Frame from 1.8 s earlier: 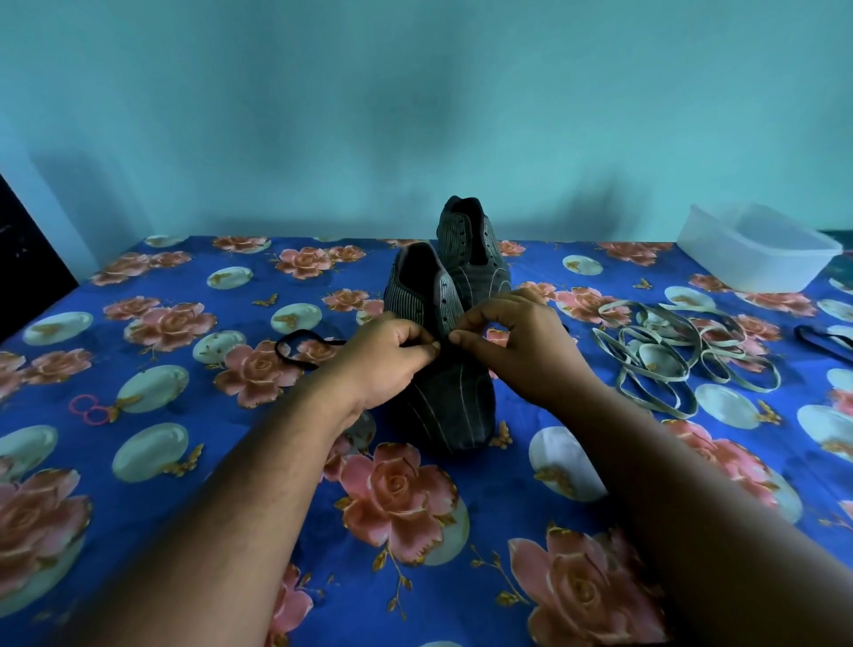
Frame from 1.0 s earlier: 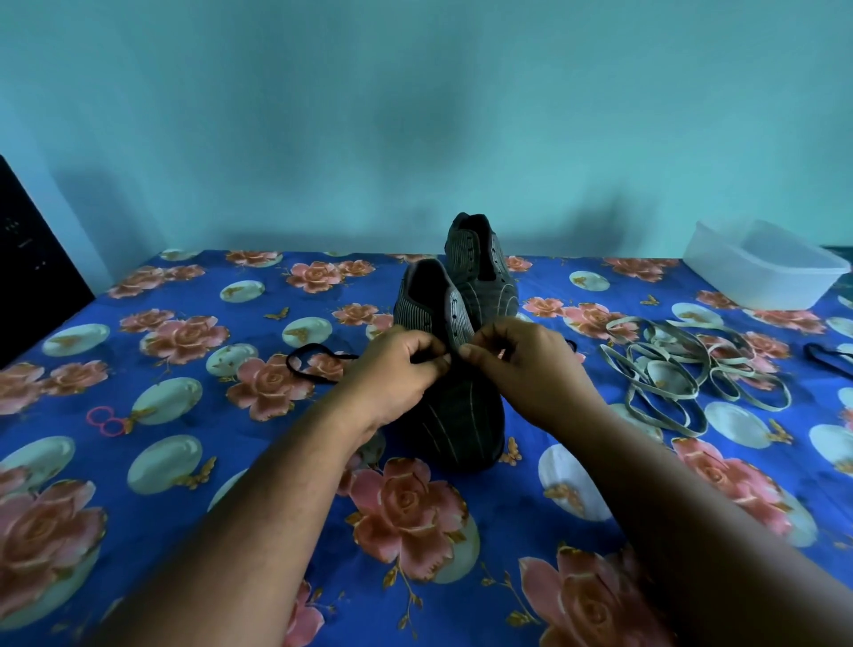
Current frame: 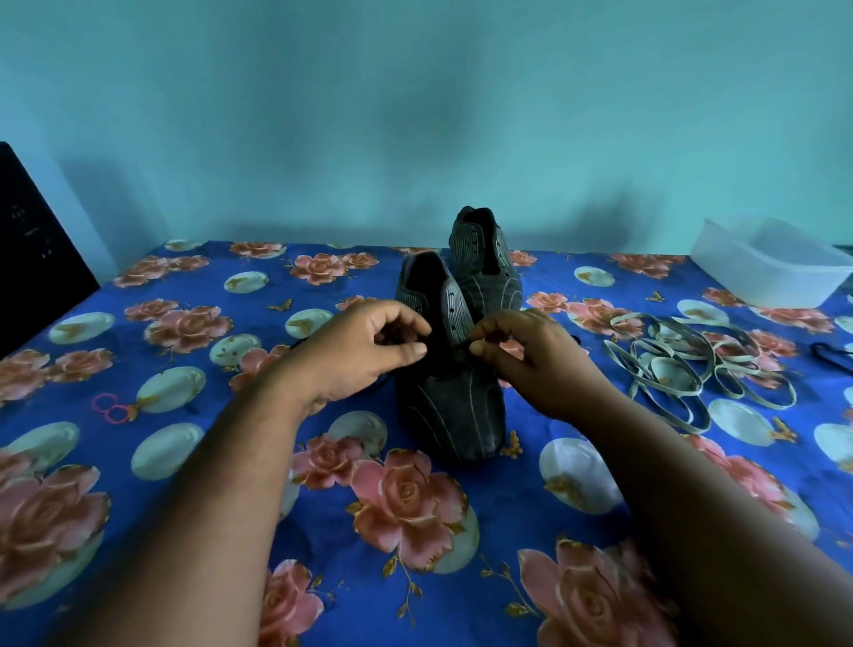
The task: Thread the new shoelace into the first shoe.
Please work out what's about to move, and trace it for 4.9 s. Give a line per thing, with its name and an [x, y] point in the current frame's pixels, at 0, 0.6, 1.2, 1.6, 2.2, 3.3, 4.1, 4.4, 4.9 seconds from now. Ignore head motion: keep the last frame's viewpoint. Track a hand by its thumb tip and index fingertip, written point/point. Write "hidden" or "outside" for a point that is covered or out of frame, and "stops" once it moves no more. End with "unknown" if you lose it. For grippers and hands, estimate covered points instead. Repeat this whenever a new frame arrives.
dark grey shoe: [448, 364] [445, 363] [446, 362] [442, 361] [442, 360] [450, 366] [445, 385] stops
black shoelace: [460, 348] [470, 339] [470, 339] [475, 339] [524, 378] [526, 390] [437, 356] [429, 359] [420, 358]
left hand: [424, 349]/[427, 335] [397, 366]/[388, 365] [415, 356]/[405, 364] [402, 347]/[396, 350] [408, 317]/[389, 309] [432, 342]/[421, 329] [433, 365]/[421, 330] [428, 364]/[420, 328] [407, 359]/[408, 341]
right hand: [475, 345]/[473, 340] [486, 332]/[486, 340] [487, 328]/[490, 335] [494, 334]/[505, 343] [597, 315]/[579, 311] [559, 313]/[550, 310] [445, 352]/[441, 342] [436, 353]/[434, 348] [435, 358]/[426, 354]

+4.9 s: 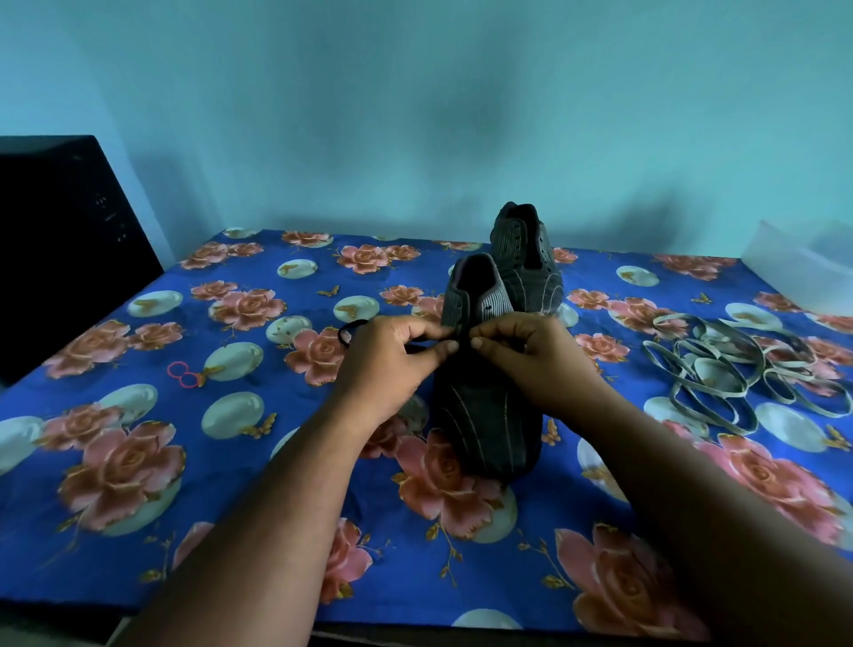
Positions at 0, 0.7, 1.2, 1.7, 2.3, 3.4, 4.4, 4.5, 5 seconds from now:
black shoelace: [464, 344] [466, 345] [465, 341] [443, 331] [433, 341] [443, 346] [403, 336] [404, 336] [435, 342]
left hand: [452, 344]/[453, 327] [454, 344]/[455, 331] [453, 339]/[454, 323] [422, 316]/[431, 320] [444, 331]/[443, 316] [446, 338]/[442, 338] [367, 306]/[359, 312] [394, 304]/[386, 302] [446, 336]/[444, 338]
right hand: [478, 344]/[470, 341] [475, 345]/[471, 337] [476, 340]/[478, 330] [508, 333]/[509, 291] [513, 340]/[514, 302] [507, 341]/[512, 302] [510, 343]/[512, 303] [510, 343]/[511, 303] [511, 335]/[508, 291]

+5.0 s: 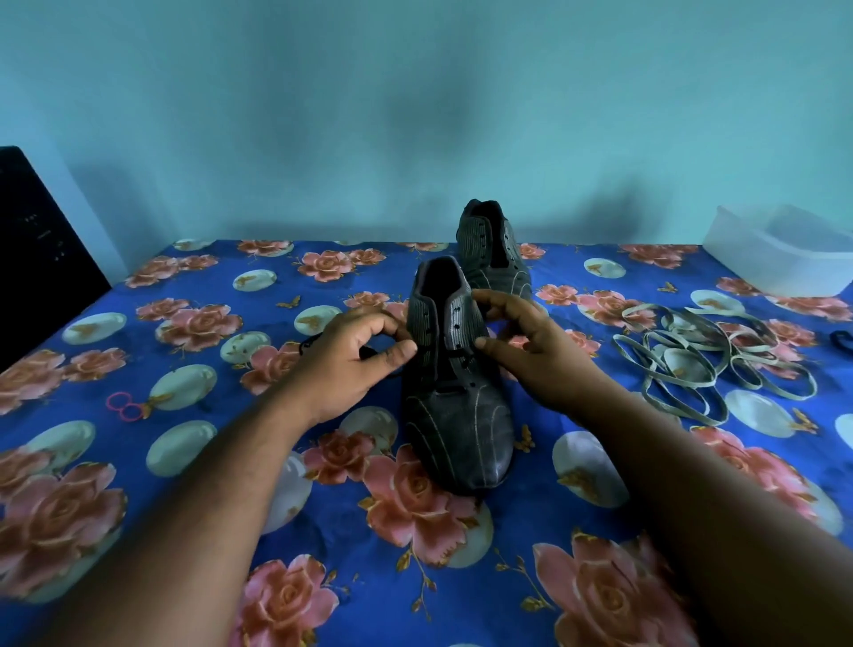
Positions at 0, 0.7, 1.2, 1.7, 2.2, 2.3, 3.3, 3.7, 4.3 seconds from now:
black shoelace: [400, 352] [390, 347] [408, 352] [428, 353] [427, 355] [429, 351] [430, 343] [398, 350] [347, 348]
left hand: [411, 346]/[409, 348] [383, 336]/[380, 342] [421, 348]/[415, 349] [422, 350]/[420, 346] [419, 352]/[417, 341] [419, 344]/[412, 338] [422, 333]/[419, 357] [396, 344]/[382, 352] [278, 322]/[287, 306]
right hand: [480, 340]/[474, 294] [483, 312]/[464, 287] [456, 364]/[461, 362] [444, 355]/[444, 347] [440, 354]/[436, 340] [439, 348]/[436, 338] [439, 339]/[436, 344] [455, 336]/[450, 331] [462, 341]/[449, 332]

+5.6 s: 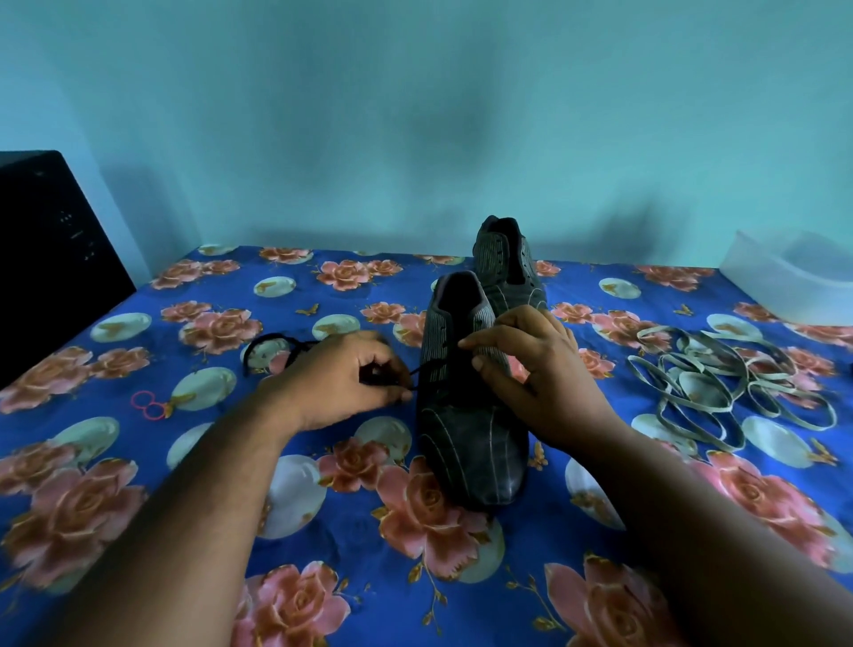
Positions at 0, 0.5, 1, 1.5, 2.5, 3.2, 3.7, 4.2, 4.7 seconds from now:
dark grey shoe: [467, 395] [465, 412] [469, 404] [472, 394] [475, 393] [476, 395] [473, 398] stops
black shoelace: [404, 376] [438, 385] [457, 376] [509, 347] [528, 362] [518, 375] [497, 354] [467, 364] [407, 356]
left hand: [412, 398]/[412, 385] [437, 386]/[435, 391] [457, 377]/[463, 378] [460, 378]/[461, 390] [452, 382]/[439, 400] [467, 355]/[422, 384] [488, 340]/[487, 350] [443, 297]/[451, 311] [384, 272]/[395, 265]
right hand: [479, 356]/[464, 340] [438, 387]/[439, 371] [463, 364]/[467, 367] [644, 250]/[644, 278] [736, 296]/[708, 306] [537, 316]/[546, 319] [511, 322]/[509, 335] [504, 318]/[499, 339] [476, 367]/[501, 367]

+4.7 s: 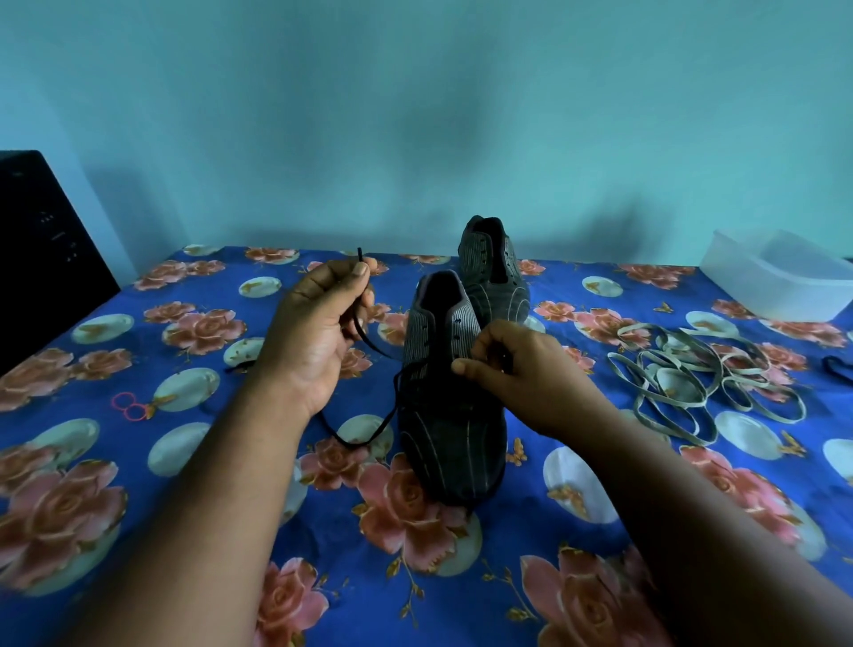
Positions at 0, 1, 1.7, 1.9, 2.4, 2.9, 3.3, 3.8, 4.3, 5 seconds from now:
black shoelace: [386, 355] [448, 353] [459, 359] [460, 357] [481, 348] [468, 361] [498, 342] [462, 357] [465, 353] [486, 368]
left hand: [364, 272]/[374, 266] [450, 344]/[445, 342] [455, 355]/[452, 354] [462, 352]/[457, 347] [414, 324]/[418, 329] [427, 351]/[418, 365] [423, 363]/[413, 372] [423, 367]/[412, 373] [404, 364]/[396, 374] [410, 335]/[401, 356]
right hand: [456, 365]/[481, 365] [497, 331]/[475, 307] [475, 363]/[476, 350] [474, 356]/[473, 354] [599, 302]/[588, 304] [478, 357]/[482, 356] [591, 309]/[592, 313] [477, 350]/[478, 344] [497, 345]/[497, 336] [558, 310]/[559, 331]

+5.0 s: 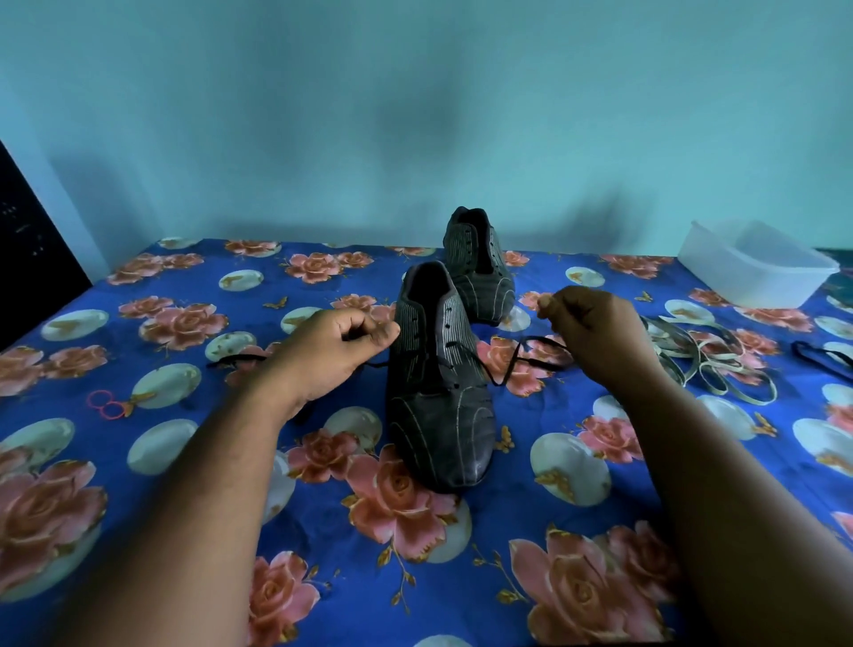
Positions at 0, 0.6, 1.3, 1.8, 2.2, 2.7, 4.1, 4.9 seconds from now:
dark grey shoe: [437, 382] [440, 383] [448, 390] [450, 395] stops
black shoelace: [473, 358] [482, 366] [442, 346] [433, 346] [431, 346] [405, 358] [384, 333] [388, 335]
left hand: [397, 326]/[388, 347] [434, 341]/[404, 317] [441, 336]/[412, 304] [424, 349]/[430, 328] [421, 349]/[431, 332] [401, 337]/[404, 341] [341, 300]/[331, 311] [359, 308]/[349, 309]
right hand: [542, 299]/[544, 320] [527, 334]/[529, 339] [446, 343]/[449, 344] [442, 343]/[439, 342] [439, 345]/[434, 346] [474, 322]/[458, 301] [467, 332]/[463, 303] [468, 334]/[463, 304]

